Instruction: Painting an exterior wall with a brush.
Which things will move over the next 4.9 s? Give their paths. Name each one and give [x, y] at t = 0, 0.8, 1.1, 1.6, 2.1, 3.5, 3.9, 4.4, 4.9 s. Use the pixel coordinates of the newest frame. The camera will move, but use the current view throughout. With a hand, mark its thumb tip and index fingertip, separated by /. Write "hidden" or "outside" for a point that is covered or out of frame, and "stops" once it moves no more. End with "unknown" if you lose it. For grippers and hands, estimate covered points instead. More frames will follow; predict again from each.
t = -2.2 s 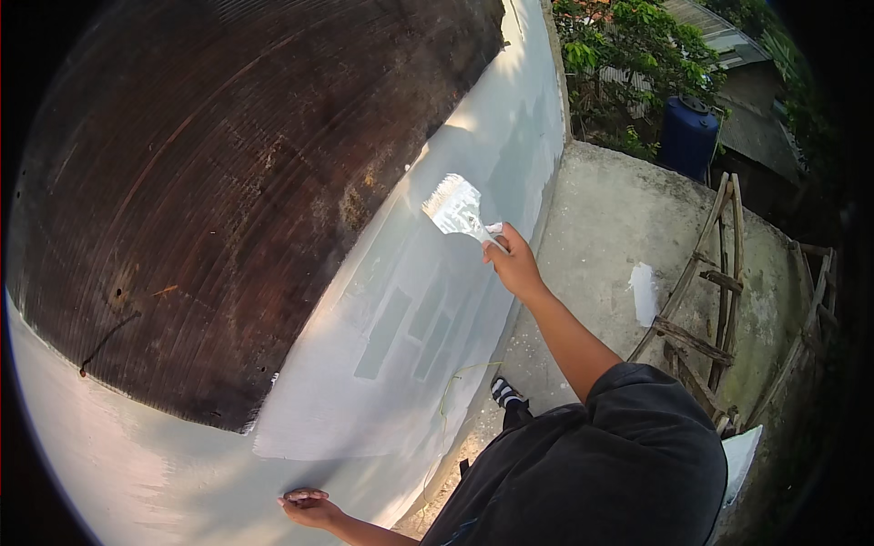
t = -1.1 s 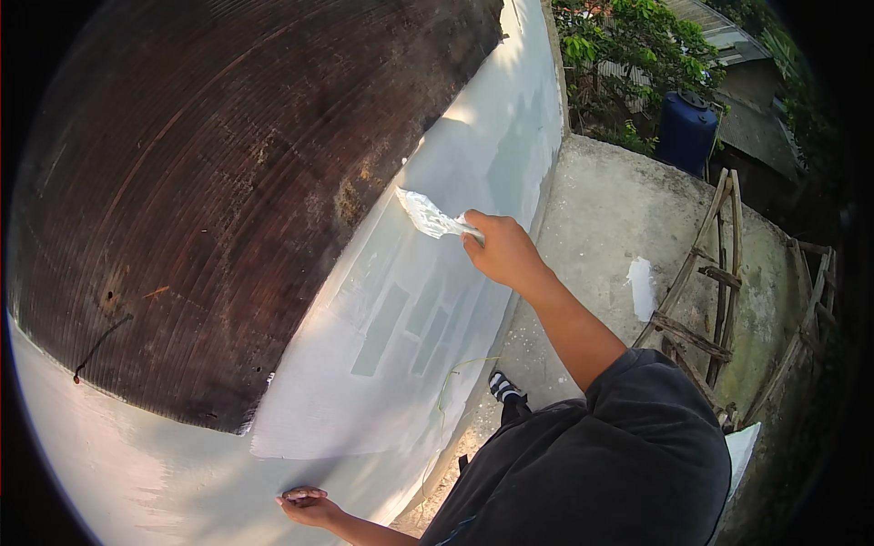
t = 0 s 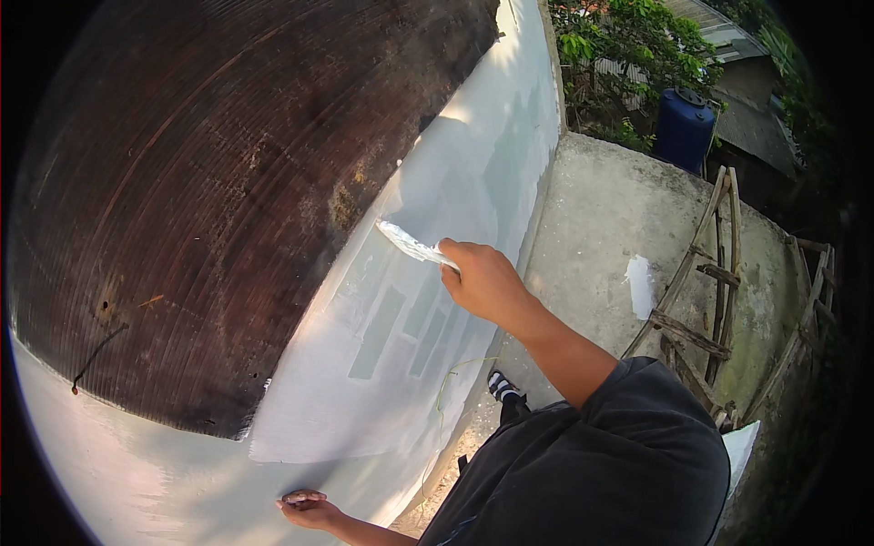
wide paintbrush covered in white paint: [415, 247] [428, 242] [425, 229] [427, 223] [429, 221] [422, 246] [428, 273] [425, 275] [422, 278]
right hand: [451, 267]/[449, 254] [467, 262]/[463, 248] [461, 249]/[459, 235] [466, 248]/[463, 233] [468, 245]/[464, 230] [463, 268]/[457, 253] [466, 284]/[459, 270] [463, 289]/[456, 274] [458, 292]/[455, 280]

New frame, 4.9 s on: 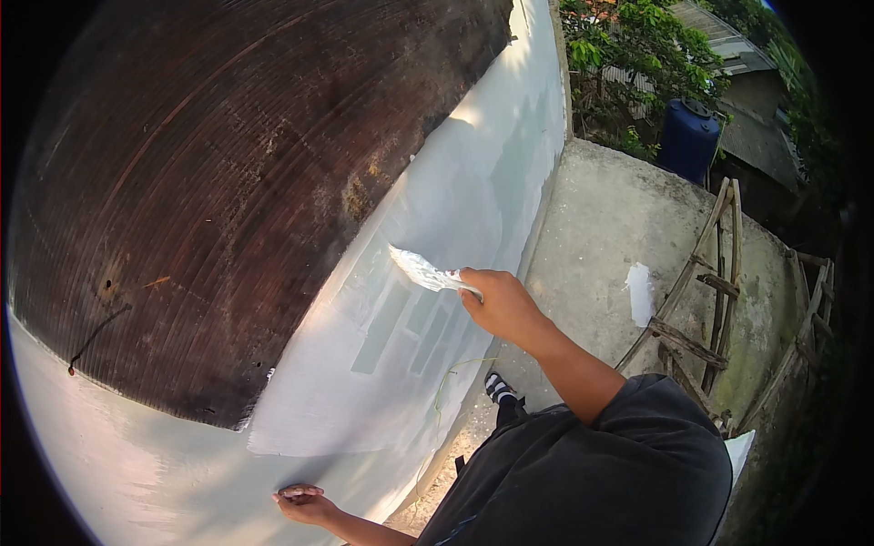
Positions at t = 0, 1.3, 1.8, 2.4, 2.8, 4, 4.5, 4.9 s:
wide paintbrush covered in white paint: [429, 274] [409, 241] [403, 238] [400, 242] [396, 250] [370, 285] [369, 290] [397, 314]
right hand: [464, 290]/[461, 277] [457, 259]/[449, 255] [450, 257]/[442, 261] [442, 262]/[434, 263] [442, 269]/[434, 270] [415, 304]/[410, 310] [416, 308]/[416, 319] [434, 330]/[434, 340]

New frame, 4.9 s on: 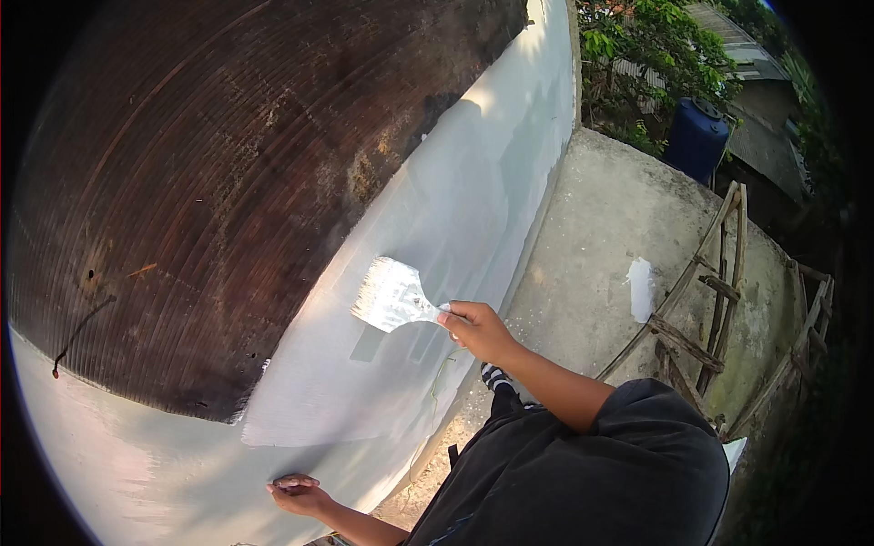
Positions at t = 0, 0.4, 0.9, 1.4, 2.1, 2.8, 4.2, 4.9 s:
wide paintbrush covered in white paint: [402, 299] [384, 298] [400, 238] [413, 240] [418, 227] [433, 220] [454, 221] [419, 231]
right hand: [440, 317]/[439, 327] [424, 316]/[428, 328] [439, 259]/[438, 282] [450, 262]/[452, 286] [450, 246]/[455, 273] [461, 237]/[460, 264] [484, 232]/[482, 260] [457, 248]/[450, 267]

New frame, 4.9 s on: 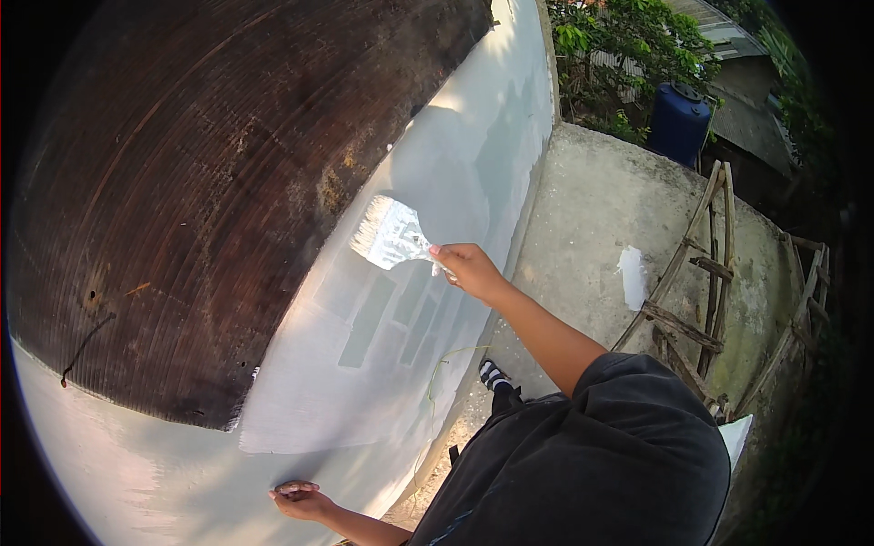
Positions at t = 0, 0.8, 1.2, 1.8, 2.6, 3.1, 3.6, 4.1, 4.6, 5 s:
wide paintbrush covered in white paint: [399, 238] [374, 270] [351, 278] [339, 317] [355, 356] [328, 352] [309, 362] [317, 346] [318, 347] [325, 339]
right hand: [435, 251]/[432, 270] [410, 289]/[414, 309] [396, 291]/[405, 315] [383, 331]/[394, 350] [385, 373]/[397, 383] [366, 373]/[380, 385] [353, 381]/[369, 393] [359, 366]/[373, 380] [361, 364]/[377, 379] [366, 360]/[381, 376]

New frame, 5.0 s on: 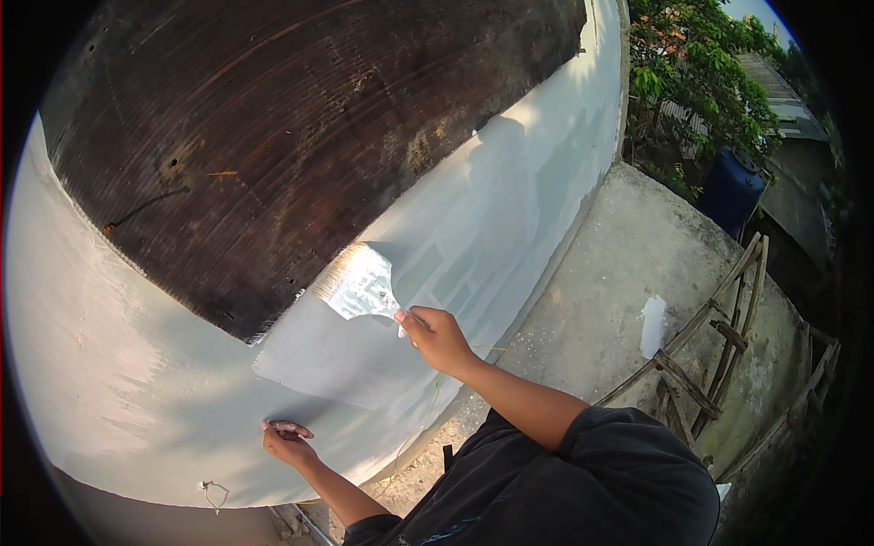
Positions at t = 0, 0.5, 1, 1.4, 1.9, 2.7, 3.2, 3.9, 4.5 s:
wide paintbrush covered in white paint: [366, 289] [369, 288] [389, 296] [399, 295] [409, 259] [428, 279] [419, 275] [451, 258] [461, 254]
right hand: [400, 318]/[408, 339] [407, 315]/[417, 337] [423, 319]/[433, 339] [430, 316]/[437, 336] [440, 285]/[445, 309] [458, 301]/[461, 323] [449, 296]/[454, 315] [477, 275]/[479, 298] [484, 272]/[486, 294]

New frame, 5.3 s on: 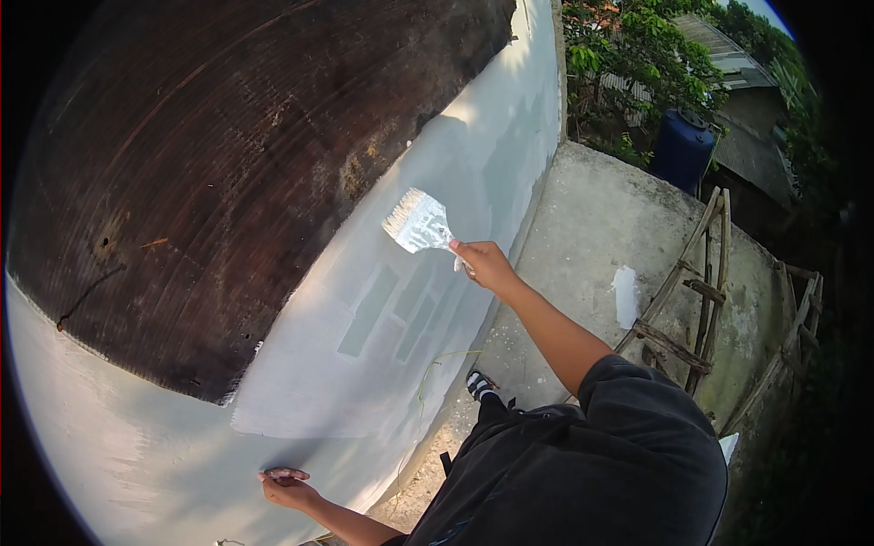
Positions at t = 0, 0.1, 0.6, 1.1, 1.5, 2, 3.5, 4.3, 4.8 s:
wide paintbrush covered in white paint: [425, 227] [418, 209] [427, 210] [445, 250] [425, 217] [425, 193] [482, 280] [332, 334] [343, 307]
right hand: [454, 243]/[460, 269] [447, 225]/[454, 253] [457, 225]/[460, 253] [469, 264]/[475, 289] [450, 230]/[454, 256] [454, 206]/[456, 232] [511, 300]/[514, 311] [371, 353]/[378, 361] [372, 332]/[378, 347]

